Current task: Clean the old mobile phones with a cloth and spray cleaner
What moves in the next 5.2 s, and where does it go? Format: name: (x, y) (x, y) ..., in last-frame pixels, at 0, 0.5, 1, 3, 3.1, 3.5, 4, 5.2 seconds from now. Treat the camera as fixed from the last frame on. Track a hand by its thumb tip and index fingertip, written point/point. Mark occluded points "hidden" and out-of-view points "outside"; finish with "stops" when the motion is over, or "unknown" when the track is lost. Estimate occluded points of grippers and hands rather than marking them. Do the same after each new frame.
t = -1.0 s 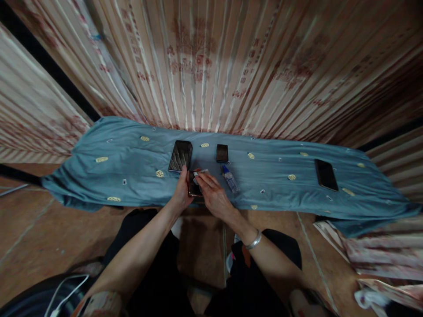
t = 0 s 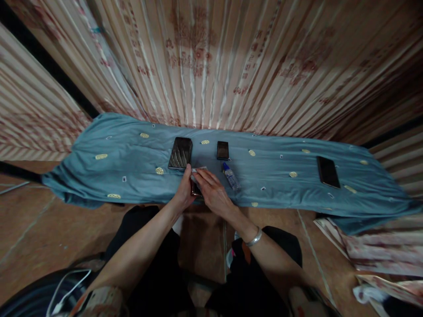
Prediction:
checkered folding phone: (197, 183) (195, 181) (195, 177) (206, 170) (208, 170) (224, 167) stops
small white cleaning cloth: (197, 172) (199, 172) (195, 176) (222, 182) (225, 186) (236, 184) hidden hidden
left hand: (190, 165)/(206, 168) (184, 164)/(200, 166) (183, 162)/(198, 166) (198, 157)/(208, 157) (201, 157)/(211, 157) (212, 160)/(212, 157) (221, 180)/(222, 166) (220, 173)/(222, 161)
right hand: (202, 185)/(190, 173) (203, 185)/(191, 175) (199, 194)/(184, 182) (215, 167)/(212, 173) (215, 168)/(213, 175) (228, 168)/(225, 174) (226, 174)/(228, 168) (224, 173)/(228, 160)

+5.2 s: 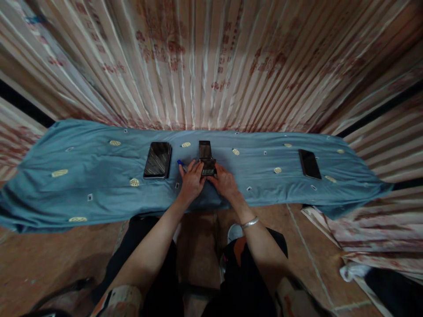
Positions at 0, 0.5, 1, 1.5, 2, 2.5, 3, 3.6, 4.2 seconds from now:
small white cleaning cloth: hidden (205, 184) (183, 191) (183, 194) (172, 190) (168, 181) (177, 181) (177, 183) (170, 182)
clear spray bottle with blue cap: (184, 168) (184, 168) (184, 168) (184, 168) (186, 171) (186, 181) (192, 187) (190, 187) (186, 183)
left hand: (204, 177)/(205, 164) (196, 178)/(198, 172) (178, 184)/(181, 182) (180, 191)/(180, 188) (169, 189)/(169, 184) (162, 179)/(166, 175) (176, 177)/(177, 175) (176, 178)/(178, 177) (166, 178)/(169, 176)
right hand: (209, 177)/(212, 162) (201, 173)/(198, 166) (183, 179)/(172, 171) (186, 170)/(182, 164) (182, 170)/(181, 168) (183, 170)/(175, 167) (188, 191)/(180, 175) (188, 191)/(180, 177) (181, 187)/(177, 170)

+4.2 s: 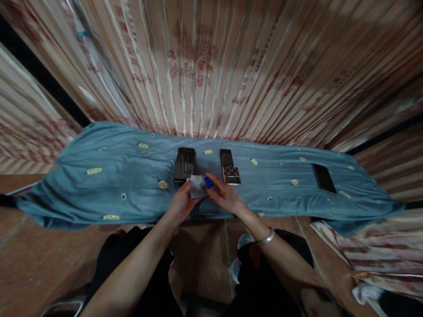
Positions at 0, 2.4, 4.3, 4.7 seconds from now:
small white cleaning cloth: (198, 186) (211, 180) (226, 166) (218, 168)
large black smartphone: (185, 164) (183, 162) (211, 193) (209, 193)
left hand: (194, 182)/(197, 179) (190, 174)/(176, 157) (200, 185)/(220, 190) (201, 185)/(215, 185)
right hand: (208, 191)/(203, 174) (215, 173)/(212, 172) (223, 167)/(216, 164) (205, 184)/(209, 162)

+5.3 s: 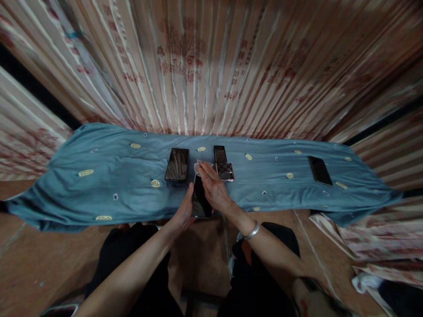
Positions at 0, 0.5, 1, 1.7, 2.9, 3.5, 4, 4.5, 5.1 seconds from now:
large black smartphone: (202, 191) (201, 191) (200, 189) (199, 186) (200, 187) (199, 186) (200, 186) (200, 188) (196, 184)
left hand: (194, 183)/(208, 181) (193, 182)/(206, 179) (191, 183)/(199, 177) (188, 181)/(207, 181) (189, 180)/(200, 174) (188, 178)/(197, 172) (189, 178)/(198, 172) (190, 180)/(201, 173) (185, 178)/(201, 173)
right hand: (204, 180)/(193, 164) (204, 183)/(190, 170) (200, 186)/(188, 177) (212, 180)/(200, 162) (207, 184)/(192, 168) (205, 186)/(189, 171) (206, 185)/(191, 169) (209, 183)/(194, 166) (208, 184)/(195, 167)

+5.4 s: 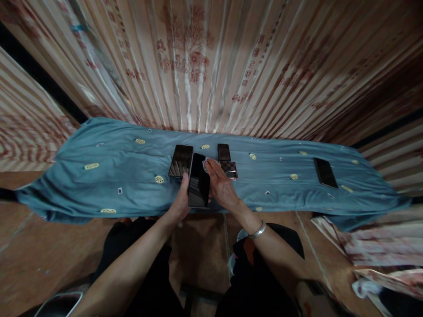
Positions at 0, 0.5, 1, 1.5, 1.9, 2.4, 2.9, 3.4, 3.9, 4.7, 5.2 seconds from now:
small white cleaning cloth: (206, 165) (203, 167) (196, 175) (196, 174) (197, 173) (194, 175) (191, 179) (194, 175) (189, 182) (194, 176) (194, 175)
large black smartphone: (200, 180) (196, 177) (190, 172) (193, 175) (198, 178) (198, 179) (196, 178) (199, 179) (192, 174) stops
left hand: (187, 174)/(206, 172) (184, 171)/(202, 166) (177, 168)/(195, 164) (182, 170)/(198, 167) (186, 171)/(201, 168) (187, 172)/(200, 169) (184, 171)/(199, 173) (187, 169)/(201, 170) (179, 169)/(199, 172) (184, 167)/(202, 168) (182, 167)/(200, 167)
right hand: (213, 182)/(203, 161) (211, 185)/(200, 164) (203, 189)/(191, 174) (204, 188)/(191, 174) (205, 188)/(192, 172) (203, 190)/(189, 175) (199, 195)/(184, 182) (202, 191)/(188, 178) (196, 198)/(183, 183) (201, 191)/(188, 177) (201, 192)/(187, 177)

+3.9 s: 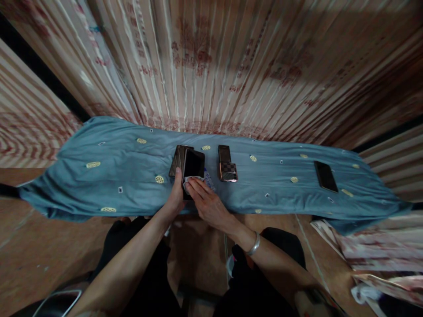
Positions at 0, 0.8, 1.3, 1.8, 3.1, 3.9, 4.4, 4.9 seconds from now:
small white cleaning cloth: (189, 182) (194, 176) (194, 175) (205, 172) (194, 179) (191, 186) (195, 178) (190, 180)
large black smartphone: (193, 174) (198, 174) (196, 172) (202, 177) (190, 166) (188, 165) (195, 168) (195, 170)
left hand: (180, 169)/(199, 172) (185, 168)/(203, 168) (183, 168)/(201, 168) (193, 173)/(204, 171) (180, 162)/(195, 163) (175, 162)/(193, 162) (181, 164)/(201, 162) (181, 164)/(202, 166)
right hand: (196, 198)/(183, 184) (201, 192)/(189, 178) (201, 193)/(187, 178) (211, 187)/(202, 171) (204, 192)/(191, 177) (201, 199)/(189, 184) (203, 192)/(191, 176) (199, 195)/(186, 181)

